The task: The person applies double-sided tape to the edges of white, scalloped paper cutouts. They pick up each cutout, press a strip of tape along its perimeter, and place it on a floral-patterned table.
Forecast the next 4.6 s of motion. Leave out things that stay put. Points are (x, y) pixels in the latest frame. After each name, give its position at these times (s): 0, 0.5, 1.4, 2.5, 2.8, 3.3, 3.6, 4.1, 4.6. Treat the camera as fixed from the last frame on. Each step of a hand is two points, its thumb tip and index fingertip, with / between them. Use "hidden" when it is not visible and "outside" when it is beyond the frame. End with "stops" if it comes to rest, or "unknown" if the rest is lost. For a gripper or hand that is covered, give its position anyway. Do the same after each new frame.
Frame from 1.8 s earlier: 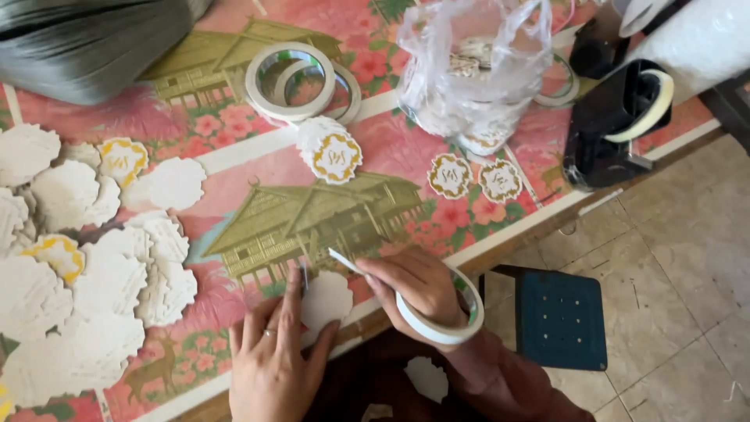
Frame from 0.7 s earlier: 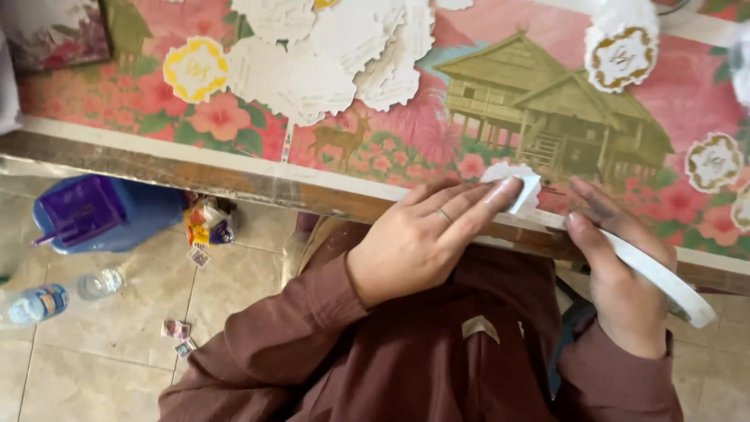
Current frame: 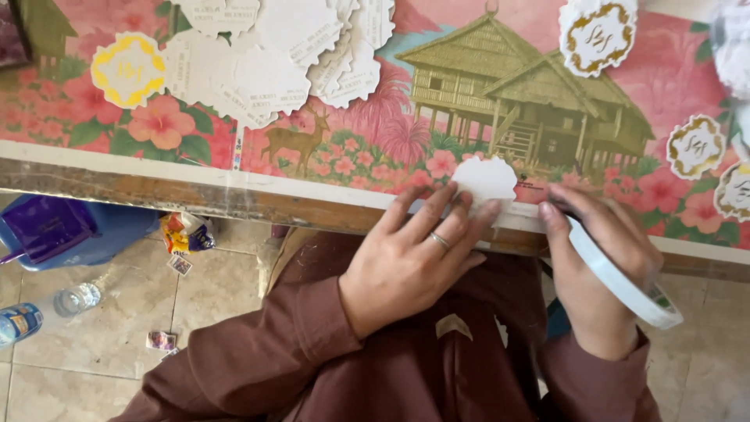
white double-sided tape roll: (625, 279) (640, 313) (660, 221) (615, 232) (617, 222) (616, 236) (628, 238) (634, 217) (634, 279)
white scalloped paper cutout: (484, 184) (483, 183) (336, 76) stops
white scalloped paper cutout: hidden hidden (584, 109) (497, 175) (510, 171) (510, 191) (521, 195) (500, 190) (497, 192)
white scalloped paper cutout: hidden hidden hidden hidden hidden (527, 173) (539, 160) (544, 152) (544, 152)
white scalloped paper cutout: hidden hidden hidden (455, 181) (422, 153) stops
left hand: (487, 251)/(495, 205) (482, 241)/(508, 206) (488, 178)/(471, 66) (489, 144)/(511, 95) (493, 172)/(537, 88) (525, 179)/(530, 121) (510, 183)/(535, 104) (484, 178)/(520, 112) (465, 221)/(504, 188)
right hand: (550, 199)/(553, 189) (585, 248)/(609, 225) (592, 136)/(621, 143) (534, 173)/(553, 172) (543, 166)/(547, 164) (532, 181)/(545, 189) (545, 173)/(583, 209) (575, 145)/(609, 126) (550, 218)/(558, 179)

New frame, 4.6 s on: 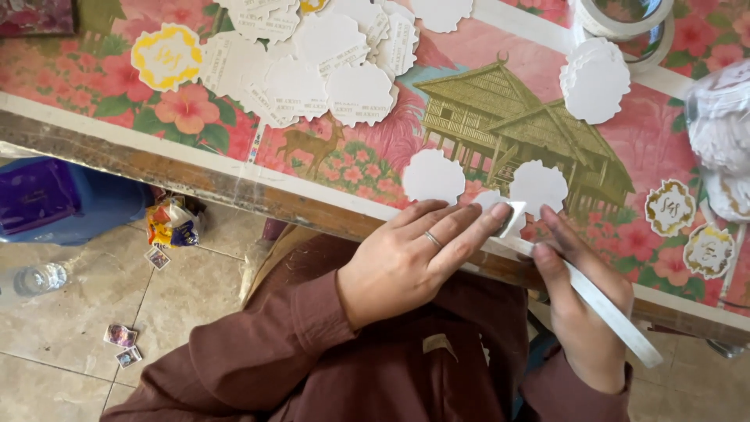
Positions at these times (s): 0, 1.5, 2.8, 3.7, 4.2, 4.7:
white double-sided tape roll: (609, 314) (620, 280) (648, 335) (604, 363) (604, 411) (605, 359)
white scalloped paper cutout: (495, 216) (492, 232) hidden hidden hidden hidden
white scalloped paper cutout: (538, 189) (534, 194) (506, 236) (508, 238) (504, 241) (509, 231)
left hand: (462, 239)/(502, 212) (470, 259)/(505, 252) (470, 254)/(517, 234) (489, 280)/(512, 257) (485, 285)/(516, 268) (481, 255)/(536, 244)
right hand: (538, 249)/(548, 214) (529, 228)/(550, 190) (578, 266)/(594, 234) (558, 275)/(562, 261) (573, 331)/(583, 321) (580, 310)/(600, 295)

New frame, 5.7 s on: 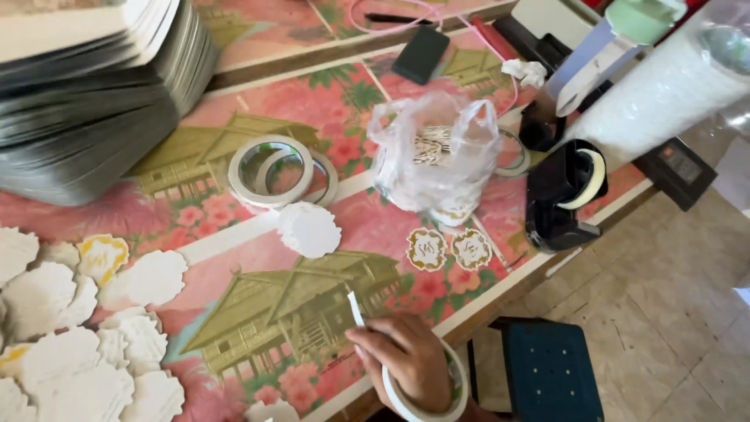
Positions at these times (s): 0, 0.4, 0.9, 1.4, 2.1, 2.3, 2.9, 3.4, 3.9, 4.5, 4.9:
white double-sided tape roll: (424, 381) (425, 393) (421, 340) (454, 321) (401, 378) (426, 381) (456, 349) (404, 231) (425, 383) (418, 388) (425, 410)
white scalloped paper cutout: (272, 413) (295, 389) (322, 361) (282, 400) (281, 387) (287, 385) (305, 382) (137, 397) (146, 394) stops
white scalloped paper cutout: hidden hidden hidden hidden hidden hidden hidden (326, 209) (330, 340) (322, 355) (322, 387)
left hand: (249, 322)/(268, 314) outside/(225, 388) (316, 381)/(257, 325) (282, 400)/(304, 392) outside/(296, 407) outside/(298, 397) outside/(332, 394) (162, 402)/(106, 383) (253, 414)/(246, 376) (312, 385)/(299, 353) (321, 406)/(249, 350)
right hand: (358, 341)/(349, 329) (345, 381)/(336, 376) (354, 342)/(357, 336) (392, 303)/(391, 276) (341, 368)/(331, 339) (355, 354)/(348, 332) (391, 316)/(395, 297) (338, 230)/(357, 209) (354, 342)/(347, 343) (357, 360)/(352, 352) (362, 387)/(362, 370)

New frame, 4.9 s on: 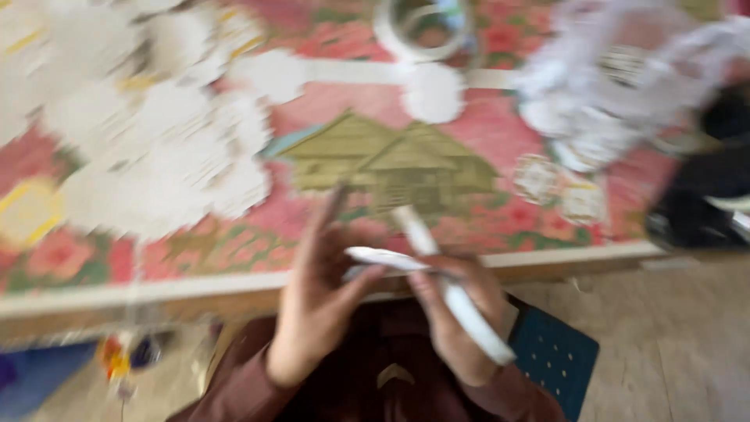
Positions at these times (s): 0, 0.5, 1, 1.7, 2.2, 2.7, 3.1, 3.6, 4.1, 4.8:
white double-sided tape roll: (476, 321) (477, 297) (531, 279) (500, 325) (533, 305) (521, 292) (493, 305) (503, 337) (509, 377) (519, 353)
white scalloped paper cutout: (387, 258) (380, 269) (454, 227) (380, 279) (358, 267) (353, 275) (355, 262) (375, 263) (360, 296) (170, 188)
left hand: (382, 271)/(336, 193) (344, 268)/(312, 185) (359, 200)/(316, 125) (381, 285)/(404, 274) (353, 251)/(357, 216) (350, 273)/(362, 238) (345, 308)/(359, 276) (396, 314)/(384, 274) (364, 327)/(388, 320) (365, 214)/(331, 133)
right hand: (422, 276)/(426, 262) (400, 282)/(401, 270) (462, 237)/(466, 231) (432, 277)/(437, 267) (460, 269)/(461, 235) (446, 268)/(440, 236) (415, 272)/(410, 240) (438, 284)/(439, 266) (471, 318)/(477, 306) (468, 290)/(471, 276)

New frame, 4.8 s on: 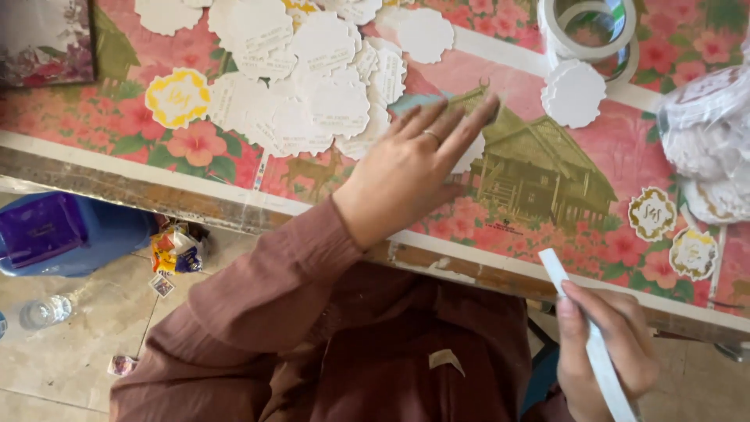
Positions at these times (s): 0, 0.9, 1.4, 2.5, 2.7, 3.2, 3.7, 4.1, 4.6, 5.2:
white double-sided tape roll: (609, 375) (594, 315) (581, 318) (582, 288) (597, 288) (653, 334) (600, 334) (632, 345) (619, 345) (606, 293)
gold-printed scalloped paper cutout: (466, 150) (469, 136) (452, 138) (525, 136) stops
gold-printed scalloped paper cutout: hidden (465, 163) (465, 163) (515, 220) (522, 224) (515, 211) (515, 211) (515, 211) (515, 211) (551, 193)
gold-printed scalloped paper cutout: hidden hidden (460, 253) (484, 227) (469, 204) (458, 226) (446, 218) (443, 226) stops
left hand: (471, 191)/(486, 97) (458, 154)/(479, 76) (439, 116)/(439, 32) (487, 209)/(501, 135) (470, 197)/(474, 121) (446, 233)/(492, 228) (473, 263)/(483, 211) (450, 313)/(473, 319) (426, 275)/(468, 272) (417, 289)/(472, 301)
right hand: (566, 297)/(573, 284) (531, 246)/(532, 233) (516, 251)/(519, 235) (507, 233)/(525, 245) (523, 229)/(542, 231) (601, 248)/(618, 228) (536, 269)/(547, 241) (570, 274)/(580, 251) (553, 279)/(553, 262) (551, 222)/(571, 205)

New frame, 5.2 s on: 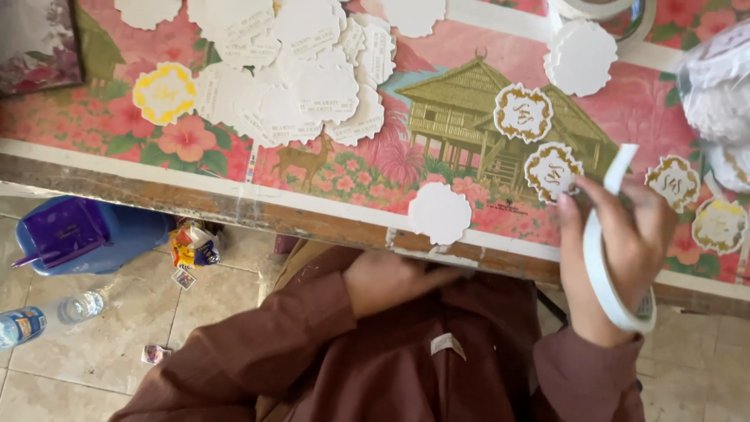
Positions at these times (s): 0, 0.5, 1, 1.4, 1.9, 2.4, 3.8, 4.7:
white double-sided tape roll: (615, 275) (563, 300) (571, 306) (627, 323) (572, 314) (588, 316) (572, 339) (610, 372)
gold-printed scalloped paper cutout: (439, 213) (463, 226) (483, 236) (479, 239) (482, 232) (476, 232) (467, 222) (454, 238)
left hand: (420, 278)/(475, 289) (399, 298)/(415, 286) (462, 261)/(491, 226) (464, 245)/(459, 143) (467, 225)/(482, 186) (463, 237)/(508, 248) (445, 260)/(476, 237) (450, 262)/(491, 250)
right hand: (556, 203)/(576, 184) (479, 239)/(487, 210) (501, 242)/(499, 232) (562, 249)/(563, 236) (505, 241)/(526, 243) (527, 252)/(545, 233) (509, 252)/(515, 236) (558, 295)/(568, 299)

